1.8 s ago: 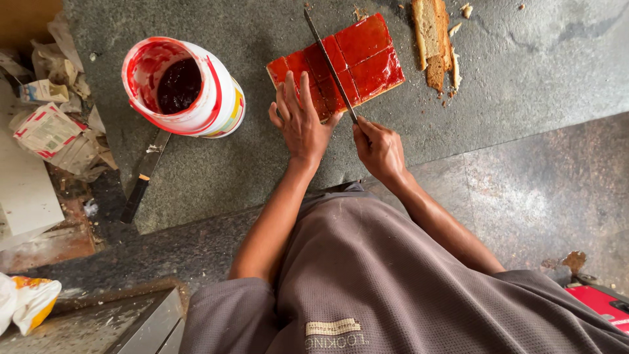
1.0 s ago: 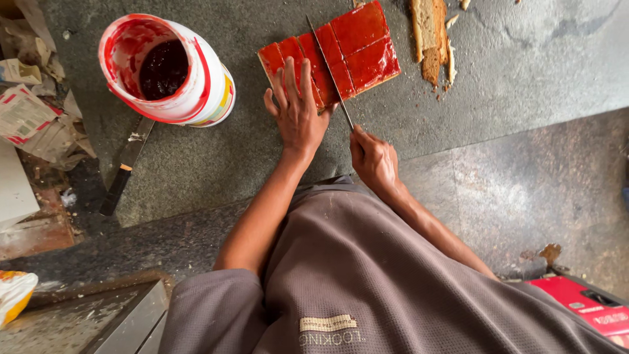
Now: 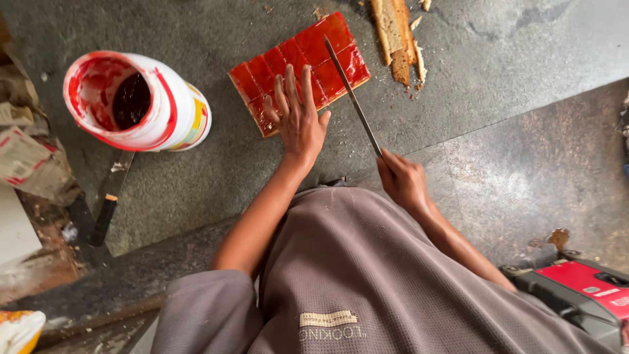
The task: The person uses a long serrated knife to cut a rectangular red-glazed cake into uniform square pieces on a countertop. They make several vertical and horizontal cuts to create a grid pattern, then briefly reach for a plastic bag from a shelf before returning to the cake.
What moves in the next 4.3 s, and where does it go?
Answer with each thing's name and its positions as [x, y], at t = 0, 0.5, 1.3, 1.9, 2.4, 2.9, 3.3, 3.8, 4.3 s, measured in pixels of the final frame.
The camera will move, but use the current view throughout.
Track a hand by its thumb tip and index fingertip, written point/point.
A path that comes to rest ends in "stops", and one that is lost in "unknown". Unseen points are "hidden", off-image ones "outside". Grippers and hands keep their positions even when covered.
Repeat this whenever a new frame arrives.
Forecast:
long knife with reddish handle: [358, 106] [334, 55] [332, 55] [331, 64] [358, 120] [365, 54] [346, 42] stops
left hand: [327, 113]/[304, 68] [337, 102]/[306, 50] [339, 97]/[307, 46] [331, 98]/[314, 45] [332, 97]/[311, 44] [352, 85]/[333, 30] [351, 89]/[325, 32] stops
right hand: [380, 162]/[379, 153] [357, 108]/[356, 100] [359, 110]/[358, 100] [354, 114]/[353, 112] [384, 165]/[382, 161] [386, 112]/[386, 102] [370, 97]/[369, 87] stops

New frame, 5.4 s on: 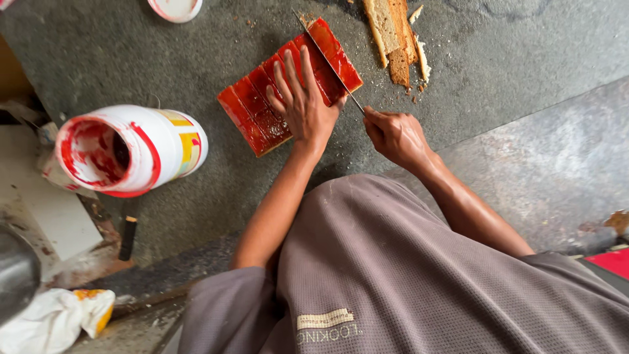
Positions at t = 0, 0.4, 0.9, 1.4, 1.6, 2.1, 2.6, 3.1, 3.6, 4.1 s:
long knife with reddish handle: [335, 71] [339, 78] [346, 94] [372, 129] [375, 134] [337, 98] [341, 93] [340, 102] [325, 106] [314, 115]
left hand: [345, 98]/[300, 49] [344, 99]/[305, 50] [342, 97]/[310, 50] [342, 98]/[312, 49] [320, 135]/[275, 88] [284, 152]/[210, 123] [270, 153]/[192, 115] [260, 155]/[200, 83] [262, 174]/[197, 118] [269, 158]/[202, 97]
right hand: [365, 121]/[364, 110] [368, 121]/[370, 124] [369, 130]/[368, 126] [401, 175]/[399, 161] [406, 188]/[405, 174] [358, 163]/[357, 151] [343, 157]/[344, 160] [342, 162]/[342, 158] [331, 162]/[330, 152] [320, 172]/[320, 160]

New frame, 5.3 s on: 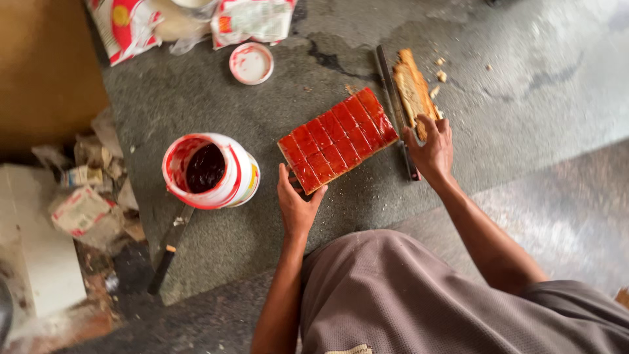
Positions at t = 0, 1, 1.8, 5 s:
round white jar lid: [251, 64] [263, 77] [160, 218] hidden
left hand: [326, 186]/[280, 164] [329, 194]/[286, 168] [320, 191]/[277, 171] [216, 222]/[206, 219]
right hand: [407, 130]/[418, 119] [273, 61]/[276, 52] [149, 175]/[114, 158] outside

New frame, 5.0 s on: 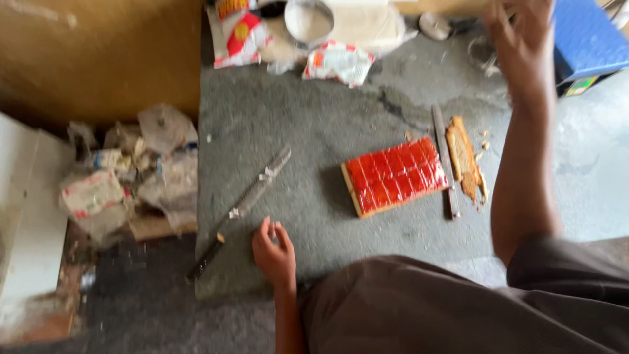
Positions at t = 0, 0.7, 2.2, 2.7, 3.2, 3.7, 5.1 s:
long knife with reddish handle: [445, 162] [445, 162] [465, 249] [499, 244] [512, 234] [509, 238] [484, 186]
serrated knife with black handle: [241, 209] [237, 207] [451, 220] [450, 222] [452, 216] [459, 215] [289, 168]
left hand: [275, 224]/[267, 219] [238, 239]/[218, 243] [451, 236]/[443, 236] [453, 234]/[444, 237] [451, 233]/[443, 228] [457, 227]/[438, 223] [302, 208]/[292, 214]
right hand: [493, 6]/outside [515, 193]/[517, 187] [503, 285]/[492, 263] [517, 271]/[510, 253] [529, 267]/[522, 256] [528, 279]/[521, 257] [489, 205]/[488, 192]

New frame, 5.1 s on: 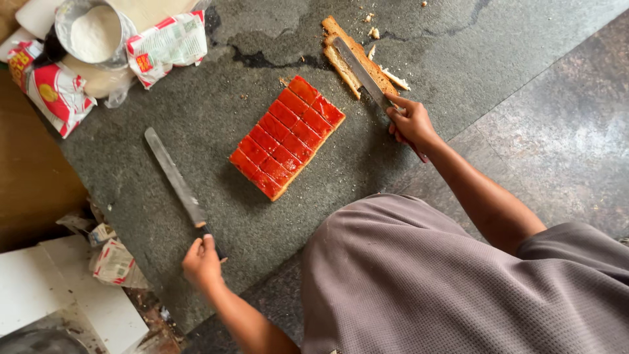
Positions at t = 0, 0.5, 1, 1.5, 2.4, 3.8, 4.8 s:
long knife with reddish handle: [375, 92] [374, 91] [395, 79] [430, 53] [413, 87] stops
serrated knife with black handle: [184, 192] [186, 192] [186, 192] [186, 192] [349, 52] hidden hidden
left hand: [203, 231]/[203, 236] [366, 95]/[355, 73] [367, 92]/[356, 79] [214, 199]/[170, 205] [215, 146]/[215, 149] [190, 175]/[178, 179] [152, 321]/[163, 292]
right hand: [388, 111]/[385, 94] [388, 110]/[386, 94] [414, 113]/[416, 96] [440, 97]/[441, 94] [352, 112]/[347, 93] unknown

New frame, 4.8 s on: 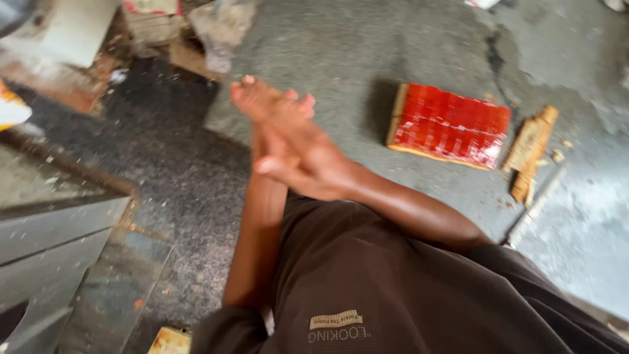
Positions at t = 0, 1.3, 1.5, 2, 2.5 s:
red-glazed rectangular cake: [449, 126] [467, 132] [466, 130] [470, 124] [470, 124]
left hand: [259, 98]/[286, 93] [413, 122]/[394, 120] [424, 112]/[403, 115] [369, 144]/[349, 139] [293, 205]/[278, 193]
right hand: [272, 164]/[258, 103] [484, 179]/[504, 177] [480, 171]/[499, 170] [478, 172]/[486, 169] [411, 165]/[407, 165]

